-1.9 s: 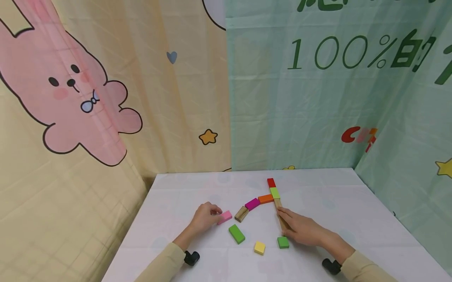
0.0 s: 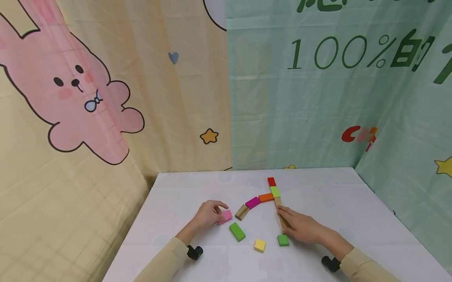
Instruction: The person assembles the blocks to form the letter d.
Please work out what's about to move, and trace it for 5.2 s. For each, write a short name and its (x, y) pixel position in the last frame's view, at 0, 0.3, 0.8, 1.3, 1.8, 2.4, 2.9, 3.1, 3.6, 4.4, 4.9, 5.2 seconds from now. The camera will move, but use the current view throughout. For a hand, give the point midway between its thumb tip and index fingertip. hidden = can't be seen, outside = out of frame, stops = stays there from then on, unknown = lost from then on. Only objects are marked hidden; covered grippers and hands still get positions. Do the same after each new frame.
pink rectangular block: (225, 216) (224, 216) (224, 215) (225, 217) (228, 220) (230, 222) (233, 225) (234, 226) (236, 226) stops
long green block: (237, 232) (237, 232) (237, 232) (237, 232) (237, 232) (240, 233) (243, 234) (244, 234) stops
left hand: (224, 215) (224, 213) (224, 214) (225, 214) (228, 217) (230, 220) (233, 223) (234, 223) (236, 224) stops

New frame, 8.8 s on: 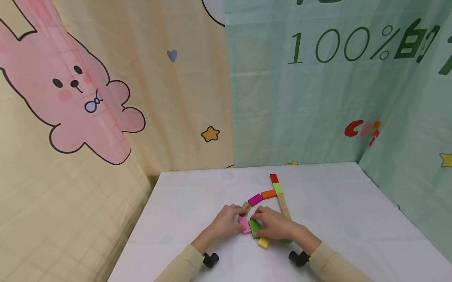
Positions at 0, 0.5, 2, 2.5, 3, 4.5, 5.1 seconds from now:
right hand: (251, 230) (251, 231) (252, 223) (256, 223) (258, 225) (257, 231) (256, 234)

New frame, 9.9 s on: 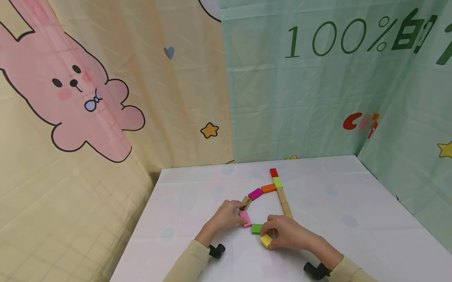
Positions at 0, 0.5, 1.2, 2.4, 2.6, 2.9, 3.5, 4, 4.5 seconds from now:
yellow square block: (266, 240) (267, 238) (269, 230) (274, 224) (274, 224) (275, 227) stops
right hand: (262, 245) (263, 241) (265, 233) (270, 228) (271, 229) (271, 231) stops

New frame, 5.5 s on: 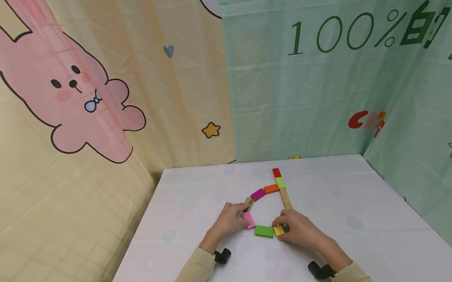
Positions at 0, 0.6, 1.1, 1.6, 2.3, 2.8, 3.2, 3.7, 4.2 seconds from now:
right hand: (273, 236) (278, 234) (285, 235) stops

